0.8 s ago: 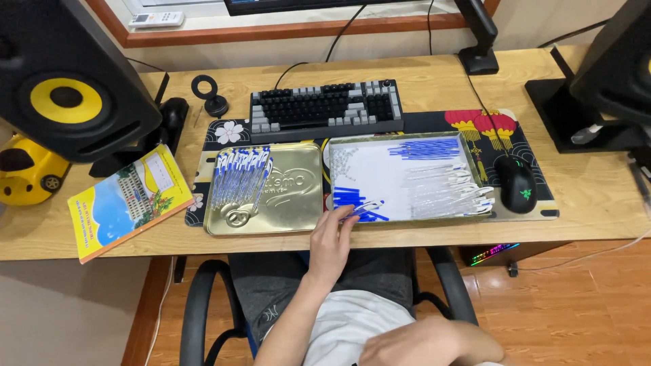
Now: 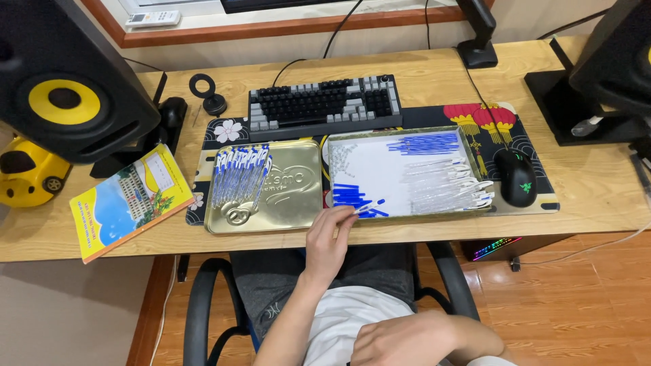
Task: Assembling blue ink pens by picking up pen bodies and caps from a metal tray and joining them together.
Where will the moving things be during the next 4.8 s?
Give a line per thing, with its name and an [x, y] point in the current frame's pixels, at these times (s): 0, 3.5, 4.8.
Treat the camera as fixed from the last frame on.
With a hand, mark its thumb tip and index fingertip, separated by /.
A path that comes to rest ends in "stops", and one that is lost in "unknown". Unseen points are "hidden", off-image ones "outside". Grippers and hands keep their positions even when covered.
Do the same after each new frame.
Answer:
clear pen barrel with white clip: [362, 209] hidden [344, 263]
left hand: [353, 218]/[353, 211] [414, 364]/[428, 354] [352, 232]/[358, 234]
right hand: outside [411, 213]/[410, 208] [339, 287]/[330, 284]

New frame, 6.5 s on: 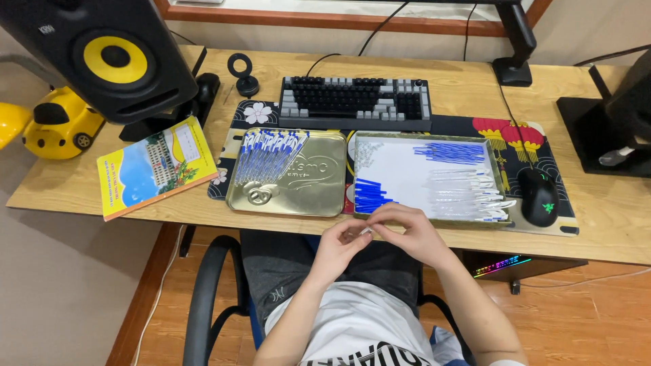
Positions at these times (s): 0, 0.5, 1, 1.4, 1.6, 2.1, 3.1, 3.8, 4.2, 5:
clear pen barrel with white clip: [359, 234] [369, 216] [378, 209] [383, 203] [392, 182] [387, 175] [374, 176] [375, 173] [374, 174] [378, 177]
thin blue ink refill: hidden hidden hidden hidden hidden hidden [452, 132] [444, 146] [459, 148] [415, 162]
left hand: [373, 235]/[371, 222] [375, 221]/[379, 206] [379, 211]/[386, 198] [387, 204]/[389, 190] [379, 190]/[381, 181] [375, 183]/[376, 177] [366, 184]/[365, 178] stops
right hand: [374, 227]/[366, 223] [389, 209]/[385, 202] [392, 208]/[392, 200] [393, 203]/[395, 193] [419, 179]/[420, 170] [450, 167]/[452, 165] [456, 149]/[453, 137] [444, 153]/[453, 129] [448, 152]/[446, 145] [415, 165]/[411, 160]

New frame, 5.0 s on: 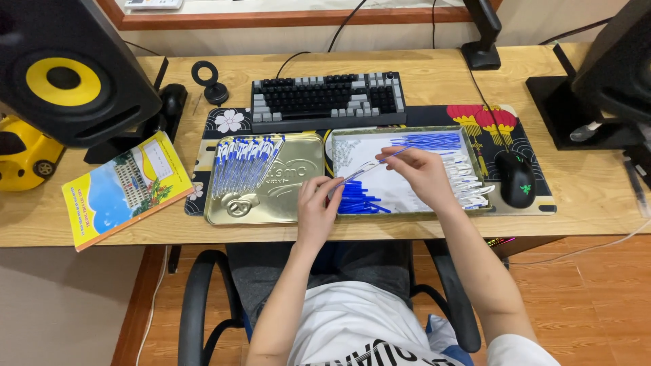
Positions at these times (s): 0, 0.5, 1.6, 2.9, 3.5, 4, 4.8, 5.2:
clear pen barrel with white clip: [352, 176] [340, 179] [349, 178] [348, 181] [353, 190] [365, 178] [371, 171] [370, 177]
thin blue ink refill: [387, 158] [342, 178] [347, 179] [346, 182] hidden hidden hidden hidden
blue pen cap plunger: hidden hidden [388, 165] [382, 167] [369, 187] [378, 167] [382, 158] [383, 165]
left hand: [340, 187]/[341, 179] [335, 188]/[335, 181] [332, 189]/[330, 182] [332, 188]/[332, 183] [338, 193]/[338, 189] [353, 191]/[350, 186] [358, 194]/[354, 187] [359, 194]/[356, 189]
right hand: [387, 160]/[383, 155] [355, 181]/[353, 179] [379, 169]/[376, 163] [393, 167]/[389, 159] [376, 184]/[376, 181] [363, 172]/[356, 181] [363, 178]/[384, 144] [357, 183]/[362, 161]

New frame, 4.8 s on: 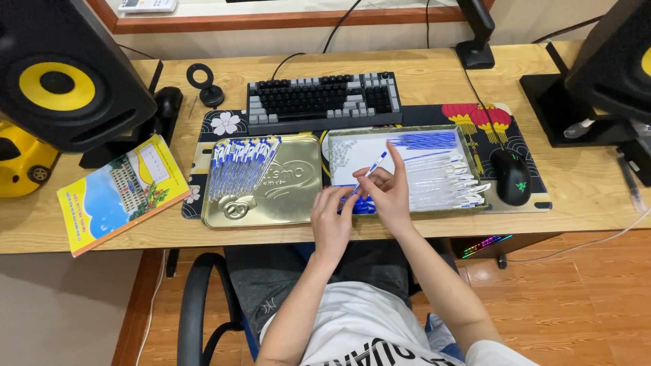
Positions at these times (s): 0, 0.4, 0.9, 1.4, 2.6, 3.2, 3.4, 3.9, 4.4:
blue pen cap plunger: [379, 160] [380, 166] [382, 164] [381, 167] [378, 171] [387, 171] [393, 173] [384, 158] [387, 160]
right hand: [360, 179]/[382, 145] [355, 185]/[360, 162] [358, 180]/[362, 158] [361, 183]/[380, 149] [363, 182]/[380, 155] [366, 183]/[366, 171] [371, 192]/[376, 159] [357, 281]/[356, 286] [352, 273]/[354, 270]

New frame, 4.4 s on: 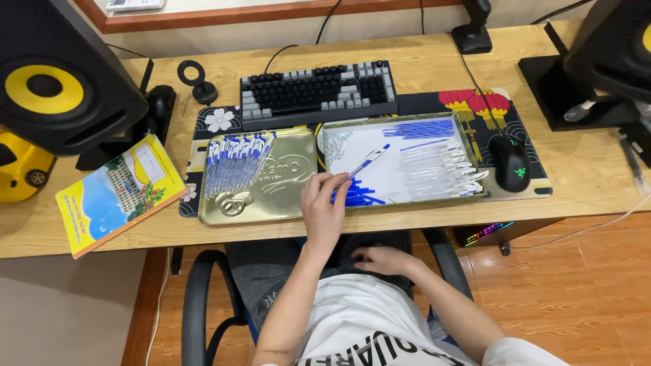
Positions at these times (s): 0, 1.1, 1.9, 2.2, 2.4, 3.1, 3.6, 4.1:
clear pen barrel with white clip: [361, 168] [265, 156] stops
blue pen cap plunger: [381, 150] [275, 137] hidden hidden hidden hidden hidden hidden
clear pen barrel with white clip: hidden hidden hidden hidden [428, 174] [282, 196] [304, 201] [318, 208]
left hand: [348, 182]/[346, 177] [274, 164]/[267, 162] [304, 180]/[304, 177] [303, 179]/[303, 176] [302, 179]/[303, 176] [285, 187]/[296, 182] [309, 196]/[319, 192] [321, 200]/[330, 194]
right hand: [352, 265]/[355, 262] [353, 268]/[351, 265] [420, 175]/[417, 169] [417, 180]/[415, 171] [414, 179]/[412, 173] [342, 174]/[337, 164] [351, 149]/[340, 146] [354, 150]/[351, 145]

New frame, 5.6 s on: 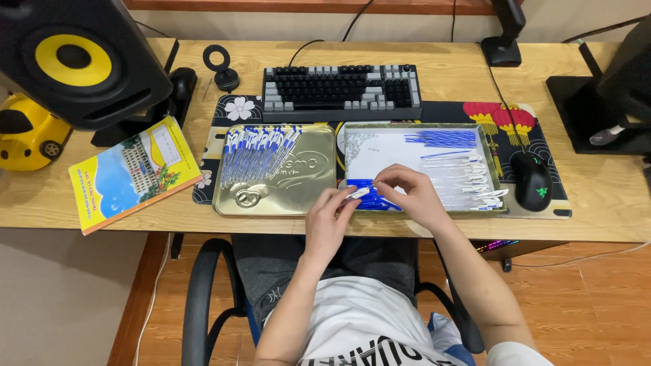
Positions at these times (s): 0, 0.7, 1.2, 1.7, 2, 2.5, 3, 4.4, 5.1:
clear pen barrel with white clip: [352, 197] [354, 191] [332, 182] [332, 181] [336, 186] [354, 190] [361, 192] [342, 191] [347, 192]
thin blue ink refill: hidden hidden hidden [445, 111] [442, 110] [438, 144] [394, 170] [342, 191] [346, 193]
left hand: [358, 201]/[355, 189] [351, 201]/[347, 187] [331, 196]/[328, 188] [333, 197]/[329, 188] [335, 198]/[332, 188] [349, 200]/[349, 191] [353, 204]/[353, 196] [343, 201]/[340, 192] [346, 202]/[344, 193]
right hand: [376, 187]/[373, 182] [376, 184]/[374, 174] [446, 141]/[444, 133] [446, 123]/[444, 108] [440, 125]/[434, 118] [436, 143]/[450, 133] [409, 156]/[423, 144] [371, 176]/[368, 171] [387, 176]/[378, 162]

